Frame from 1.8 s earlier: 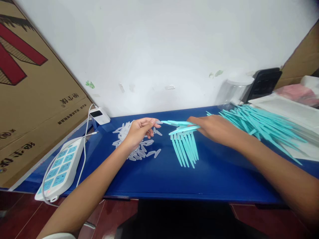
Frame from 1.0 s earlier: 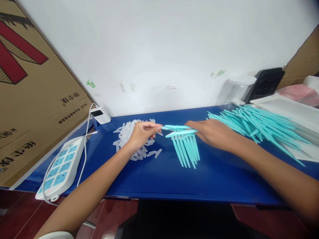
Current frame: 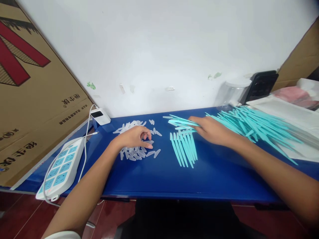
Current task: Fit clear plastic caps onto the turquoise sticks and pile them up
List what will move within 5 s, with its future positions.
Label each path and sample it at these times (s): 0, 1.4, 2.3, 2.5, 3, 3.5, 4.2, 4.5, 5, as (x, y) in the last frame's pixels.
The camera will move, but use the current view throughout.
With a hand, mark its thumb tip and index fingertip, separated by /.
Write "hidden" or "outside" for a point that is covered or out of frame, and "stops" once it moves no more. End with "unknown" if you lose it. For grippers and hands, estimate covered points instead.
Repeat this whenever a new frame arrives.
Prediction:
bunch of turquoise sticks: (185, 122) (184, 136) (183, 139) (183, 140) (182, 141) (183, 138) (183, 142) (183, 142) (184, 144)
clear plastic cap: hidden (159, 127) (165, 131) (167, 136) (169, 136) hidden hidden hidden hidden
left hand: (153, 148)/(150, 141) (158, 123)/(157, 127) (165, 129)/(162, 134) (167, 134)/(165, 138) (170, 135)/(166, 139) (158, 128)/(160, 119) (160, 124)/(160, 126) (161, 125)/(161, 123) (162, 128)/(162, 126)
right hand: (192, 125)/(194, 129) (182, 138)/(196, 139) (182, 141)/(200, 146) (182, 145)/(199, 145) (182, 143)/(200, 146) (181, 141)/(197, 141) (182, 148)/(197, 145) (183, 147)/(197, 145) (184, 148)/(199, 148)

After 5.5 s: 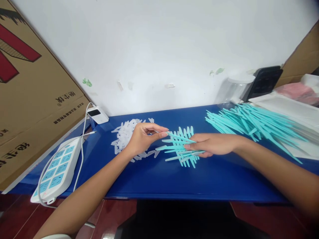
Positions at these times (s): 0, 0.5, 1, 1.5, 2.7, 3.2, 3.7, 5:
bunch of turquoise sticks: (183, 146) (183, 129) (183, 125) (184, 118) (183, 120) (182, 122) (182, 124) (173, 135)
clear plastic cap: hidden (158, 152) (158, 152) (158, 152) (163, 149) (160, 139) (156, 128) hidden
left hand: (169, 134)/(168, 132) (153, 147)/(146, 144) (159, 162)/(157, 151) (167, 139)/(163, 139) (168, 152)/(165, 148) (164, 151)/(161, 150) (158, 123)/(157, 120) (171, 137)/(171, 134)
right hand: (184, 150)/(200, 150) (183, 131)/(194, 136) (185, 128)/(193, 132) (186, 123)/(191, 127) (185, 125)/(189, 126) (185, 124)/(190, 129) (185, 124)/(191, 129) (182, 140)/(178, 134)

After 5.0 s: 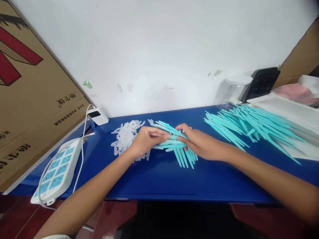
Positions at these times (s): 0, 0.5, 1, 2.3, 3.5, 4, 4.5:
bunch of turquoise sticks: (172, 137) (170, 141) (170, 138) (181, 122) (176, 109) (180, 111) (184, 114)
left hand: (170, 138)/(170, 135) (173, 143)/(173, 142) (172, 137)/(174, 138) (157, 127)/(159, 116) (173, 78)/(180, 92) (189, 98)/(183, 106) (188, 89)/(187, 97)
right hand: (180, 141)/(177, 135) (181, 145)/(175, 137) (178, 141)/(178, 141) (178, 129)/(179, 130) (165, 106)/(172, 113) (164, 109)/(163, 108) (166, 112)/(171, 115)

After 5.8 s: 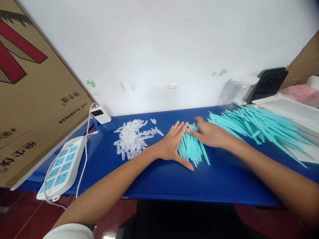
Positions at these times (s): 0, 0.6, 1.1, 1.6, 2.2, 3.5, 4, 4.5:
bunch of turquoise sticks: hidden hidden (224, 127) (219, 125) (214, 122) hidden (221, 106) hidden
left hand: (195, 171)/(190, 122) (194, 163)/(188, 121) (176, 133)/(171, 113) (160, 123)/(157, 113) (162, 127)/(160, 116) (161, 125)/(160, 120) (162, 126)/(161, 122) (162, 133)/(162, 129)
right hand: (186, 130)/(195, 119) (192, 127)/(189, 121) (220, 132)/(235, 125) unknown

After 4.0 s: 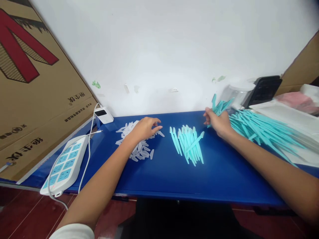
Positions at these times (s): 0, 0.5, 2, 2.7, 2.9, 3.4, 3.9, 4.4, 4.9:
bunch of turquoise sticks: (219, 110) hidden (190, 123) (190, 125) stops
clear plastic cap: hidden hidden hidden hidden hidden (157, 132) (168, 128) (173, 125) (173, 126)
left hand: (163, 127)/(162, 124) (163, 134)/(163, 131) (172, 121)/(170, 121) (176, 126)/(174, 126) (174, 123)/(174, 124) (158, 133)/(156, 133) (168, 126)/(167, 127) (170, 125)/(170, 124) (174, 124)/(171, 126)

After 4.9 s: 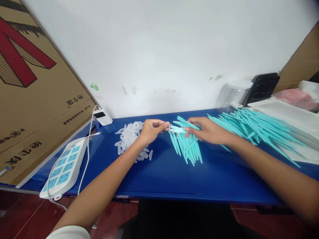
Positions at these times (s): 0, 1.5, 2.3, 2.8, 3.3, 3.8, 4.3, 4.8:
clear plastic cap: hidden (162, 127) (171, 125) (171, 127) hidden hidden hidden hidden
clear plastic cap: hidden hidden hidden hidden hidden (154, 134) (169, 122) (170, 122)
left hand: (172, 124)/(170, 126) (163, 128)/(161, 129) (169, 126)/(169, 123) (172, 129)/(171, 125) (167, 126)/(165, 122) (157, 135)/(151, 135) (169, 124)/(168, 121) (168, 125)/(168, 121)

